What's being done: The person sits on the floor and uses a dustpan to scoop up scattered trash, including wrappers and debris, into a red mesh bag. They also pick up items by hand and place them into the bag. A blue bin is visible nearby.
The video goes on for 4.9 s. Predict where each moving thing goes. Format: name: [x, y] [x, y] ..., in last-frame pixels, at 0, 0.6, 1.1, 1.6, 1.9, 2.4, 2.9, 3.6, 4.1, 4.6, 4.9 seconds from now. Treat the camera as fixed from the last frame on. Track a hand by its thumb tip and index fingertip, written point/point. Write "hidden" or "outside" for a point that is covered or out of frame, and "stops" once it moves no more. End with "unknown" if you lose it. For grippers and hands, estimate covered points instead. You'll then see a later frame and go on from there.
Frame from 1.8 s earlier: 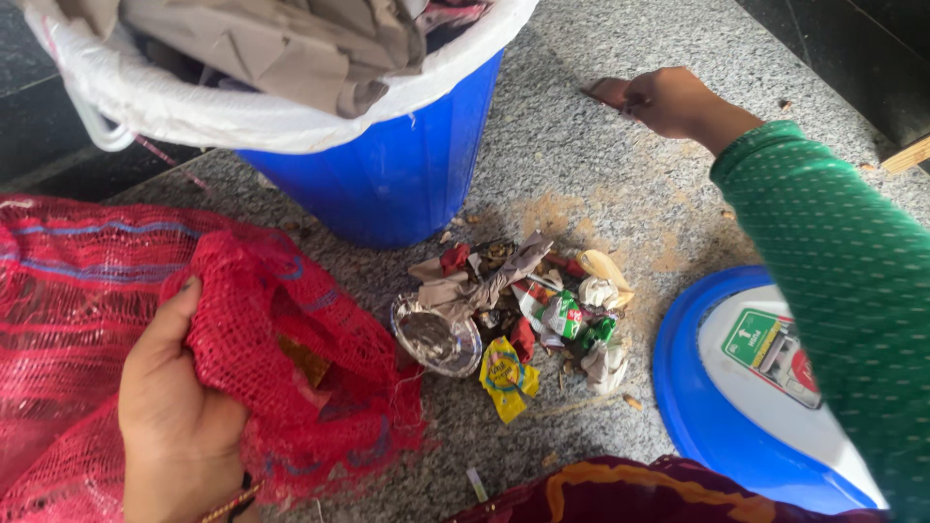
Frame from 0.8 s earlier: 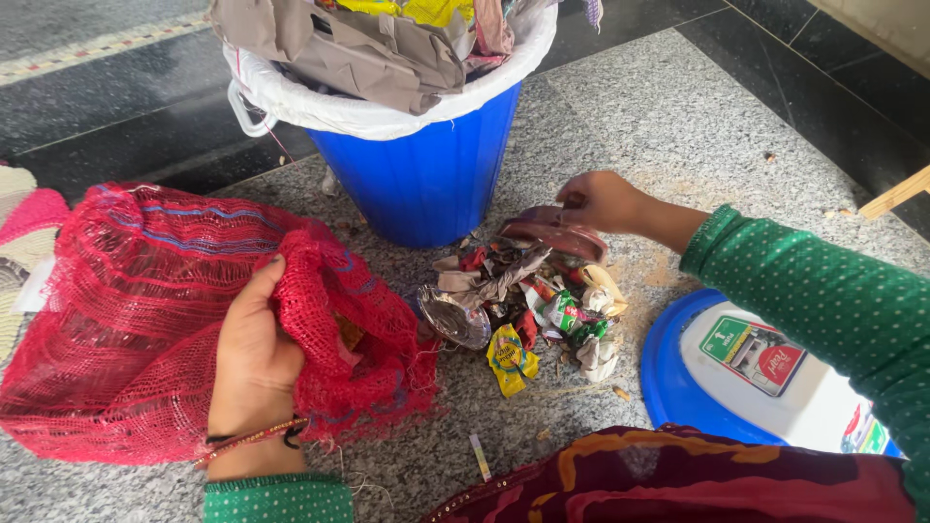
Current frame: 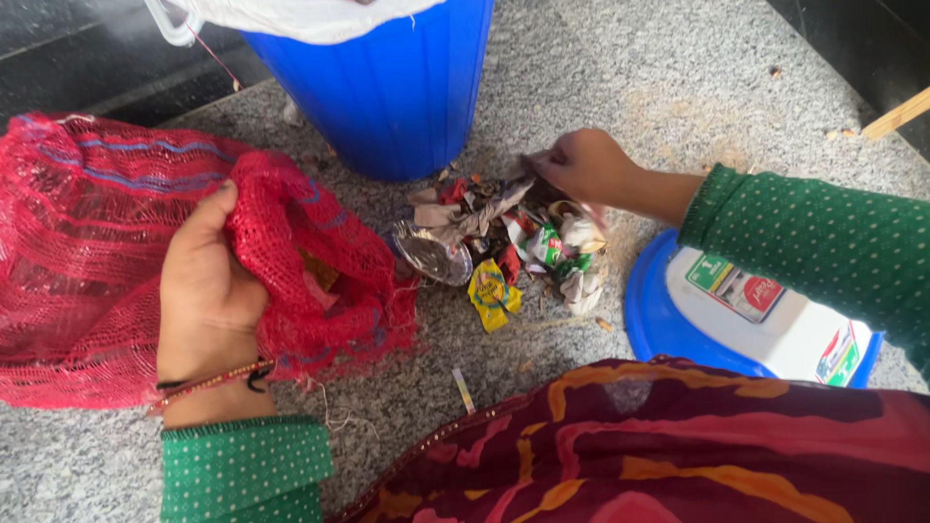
red mesh bag: [167, 261] [163, 255] [168, 239] [173, 239] [167, 239] [158, 252] [153, 269] [108, 298] [111, 302] [108, 311] [110, 312]
brown plastic dustpan: [555, 177] [577, 176] [570, 172] [557, 179] [554, 214] stops
green and white printed wrapper: [543, 245] [543, 245] [543, 245] [543, 245] [543, 245] [498, 273] [390, 261] hidden hidden hidden hidden
round foil paper plate: [432, 251] [432, 251] [432, 251] [432, 251] [432, 251] [432, 251] [432, 251] [410, 262] [363, 233] hidden hidden
crumpled brown paper: [472, 211] [472, 211] [472, 211] [472, 211] [472, 211] [472, 211] [472, 211] [472, 211] [440, 206] [407, 201] [392, 207]
left hand: [228, 182]/[252, 170] [222, 188]/[244, 176] [224, 192]/[247, 177] [230, 183]/[254, 171] [228, 181]/[248, 172] [211, 184]/[236, 175] [240, 205]/[259, 202] [191, 213]/[204, 215] [199, 213]/[211, 212] [195, 203]/[201, 201] [200, 197]/[203, 193]
right hand: [542, 168]/[562, 172] [660, 90]/[670, 93] [664, 102]/[678, 106] [653, 120]/[683, 122] [636, 147]/[661, 112] [513, 273]/[504, 261] [418, 261]/[420, 234] [432, 282]/[437, 276] [391, 214]/[390, 201] [400, 234]/[398, 230] [494, 297]/[493, 277]

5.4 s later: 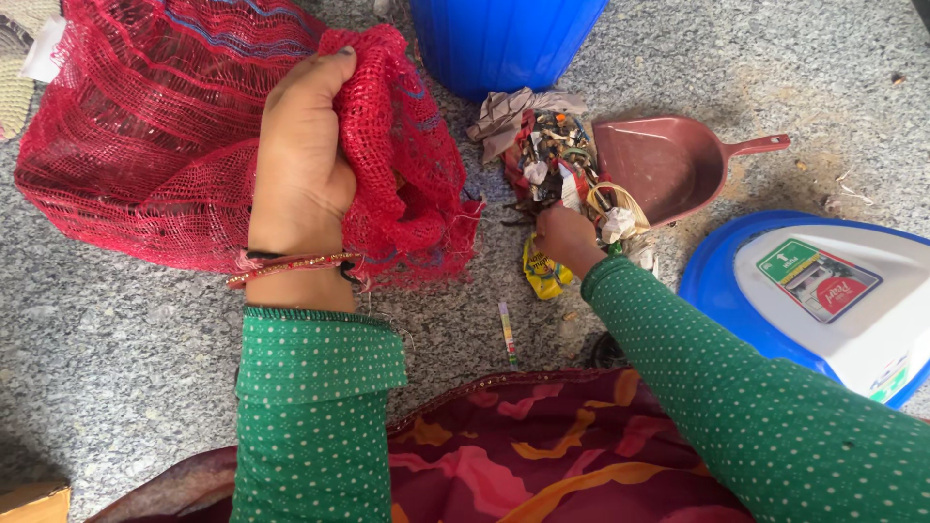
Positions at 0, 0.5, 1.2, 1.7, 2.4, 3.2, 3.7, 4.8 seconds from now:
yellow wrapper: [543, 270] [539, 275] [528, 216] [532, 220] [531, 226] [522, 221] [521, 234] [515, 240]
right hand: [536, 243]/[543, 232] [539, 272]/[538, 245] [533, 220]/[528, 203] [540, 228]/[531, 208] [544, 224]/[538, 202] [530, 236]/[525, 214] [530, 241]/[535, 213] [523, 237]/[529, 219]

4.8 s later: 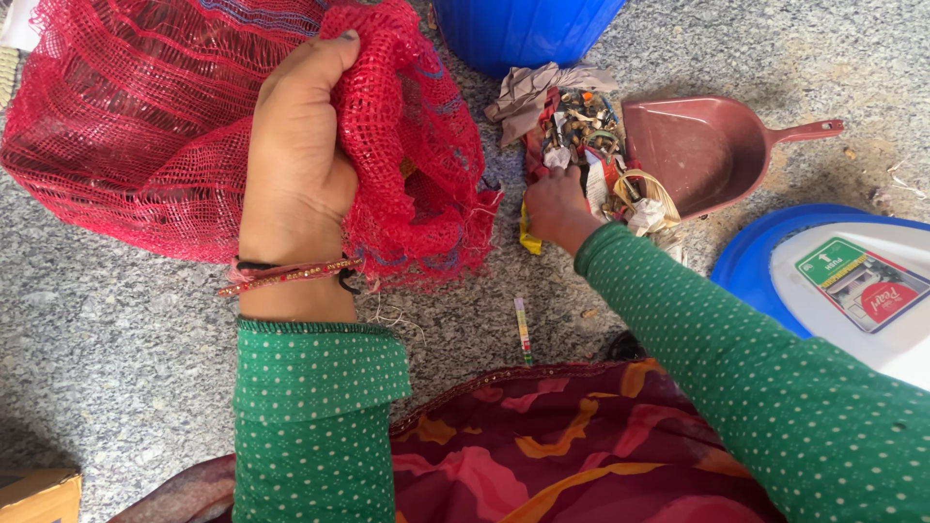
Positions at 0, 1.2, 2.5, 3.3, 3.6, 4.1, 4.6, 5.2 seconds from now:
red mesh bag: [232, 123] [218, 129] [163, 133] [177, 160] [199, 175] [239, 156] [219, 169] [190, 140]
yellow wrapper: [529, 230] [557, 138] hidden hidden hidden hidden hidden hidden
left hand: [345, 39]/[345, 51] [323, 43]/[333, 42] [230, 34]/outside [376, 88]/[382, 51] [296, 177]/[222, 114] [316, 69]/[334, 74] [411, 160]/[439, 149] [265, 74]/[314, 73]
right hand: [537, 225]/[545, 205] [556, 139]/[557, 134] [317, 173]/[304, 151] [392, 113]/[387, 82] [434, 32]/[430, 14] outside outside [369, 135]/[324, 78]

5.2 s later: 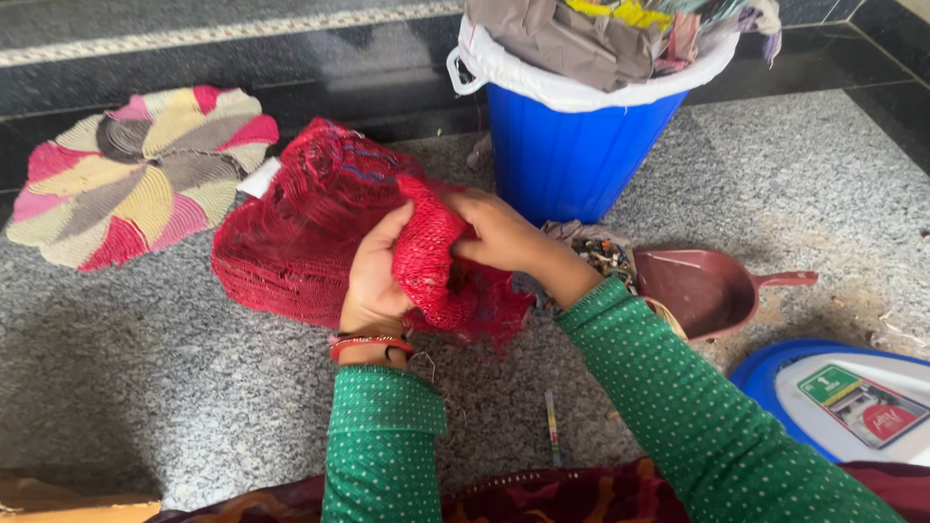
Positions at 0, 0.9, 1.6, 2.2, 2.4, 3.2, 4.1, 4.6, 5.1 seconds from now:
red mesh bag: [356, 235] [390, 231] [413, 231] [406, 229] [400, 234] [408, 226] [408, 226] [405, 222] [391, 232]
dark green and white wrapper: [661, 365] [661, 365] [661, 365] [663, 371] [619, 340] [582, 330] [582, 330] [584, 315] [592, 299]
left hand: [407, 204]/[433, 205] [489, 231]/[491, 226] [524, 226]/[529, 228] [495, 231]/[503, 226] [478, 224]/[486, 217] [478, 210]/[490, 207] [484, 227]/[494, 219] [460, 219]/[471, 216] [469, 229]/[479, 225]
right hand: [455, 244]/[435, 210] [539, 219]/[530, 188] [639, 335]/[659, 298] [631, 344]/[623, 333] [620, 305]/[625, 293] [581, 253]/[578, 236] [558, 352]/[600, 302] [579, 352]/[585, 326] [602, 293]/[606, 283]

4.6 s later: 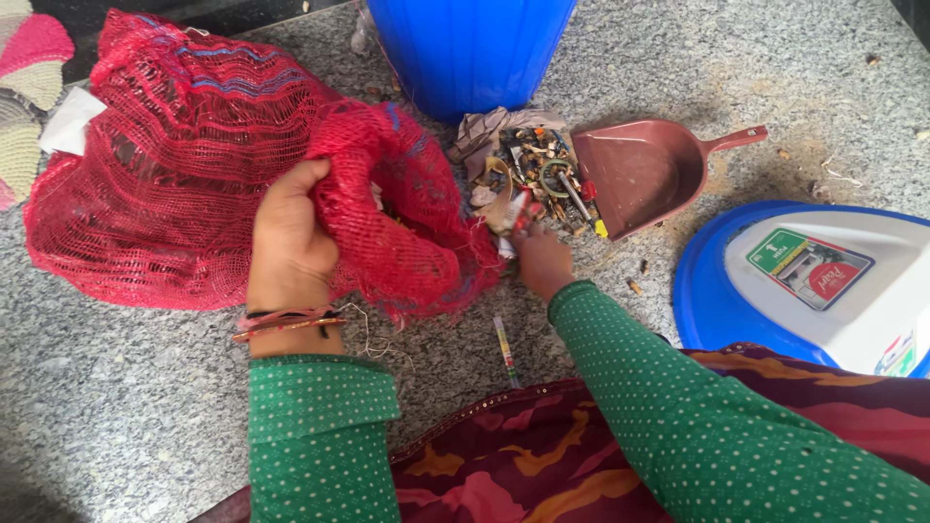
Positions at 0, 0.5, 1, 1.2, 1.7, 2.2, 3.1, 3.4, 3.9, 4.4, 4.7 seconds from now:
red mesh bag: [247, 174] [240, 187] [231, 186] [246, 185] [245, 178] [241, 168] [255, 172] [258, 173] [261, 166] stops
dark green and white wrapper: [507, 245] [514, 223] [392, 207] [381, 201] hidden hidden hidden hidden hidden hidden hidden
dark ring-shaped scrap: [558, 177] [558, 177] [558, 177] [558, 177] [558, 177] [538, 195] [560, 176] [560, 175] [555, 193] [539, 201] [520, 201]
left hand: [326, 155]/[342, 147] [347, 162]/[360, 154] [320, 147]/[330, 133] [275, 149]/[290, 128] [304, 147]/[318, 130] [305, 143]/[320, 125] [326, 141]/[339, 125] [330, 141]/[340, 125] [324, 141]/[337, 128] [320, 147]/[334, 133] [318, 148]/[330, 134]
right hand: [512, 270]/[515, 240] [528, 200]/[531, 188] [399, 213]/[381, 184] [408, 236]/[396, 221] [568, 194]/[571, 186] [526, 207]/[525, 196] [589, 177]/[579, 170] [584, 179]/[574, 170] [580, 190]/[579, 179] [519, 225]/[563, 175] [497, 230]/[542, 181]

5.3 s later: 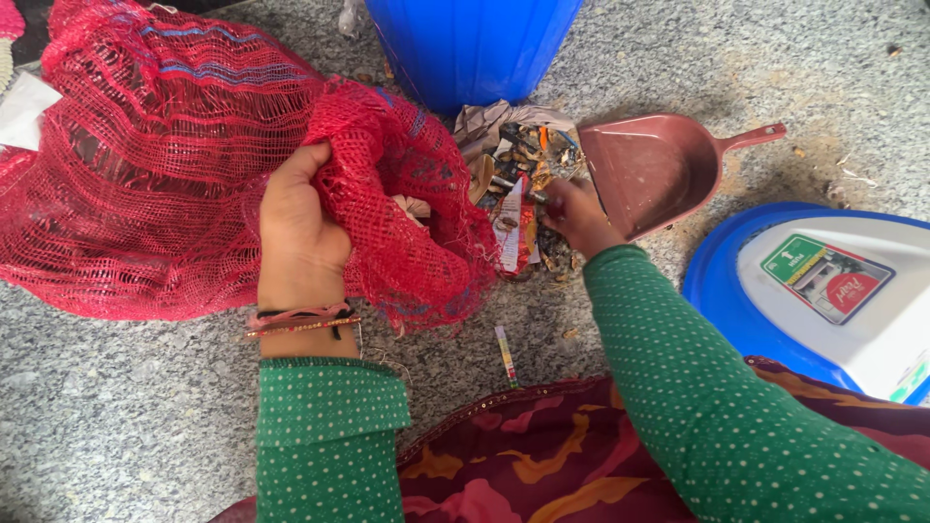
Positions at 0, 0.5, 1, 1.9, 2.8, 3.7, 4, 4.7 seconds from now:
red mesh bag: [225, 167] [229, 169] [222, 174] [212, 171] [213, 179] [220, 172] [212, 181] [195, 197]
white and red wrapper: [514, 228] [514, 228] [514, 228] [529, 163] [379, 221] hidden hidden hidden
left hand: [320, 140]/[334, 124] [316, 134]/[327, 117] [267, 130]/[278, 109] [287, 134]/[300, 115] [256, 134]/[268, 114] [76, 160]/[79, 120] [117, 157]/[118, 115] [193, 144]/[201, 118]
right hand: [545, 184]/[552, 179] [398, 206]/[376, 168] [514, 269]/[506, 193] [531, 192]/[540, 174] [410, 219]/[399, 198] [538, 232]/[575, 223] [501, 260]/[506, 230] [486, 188]/[490, 188]

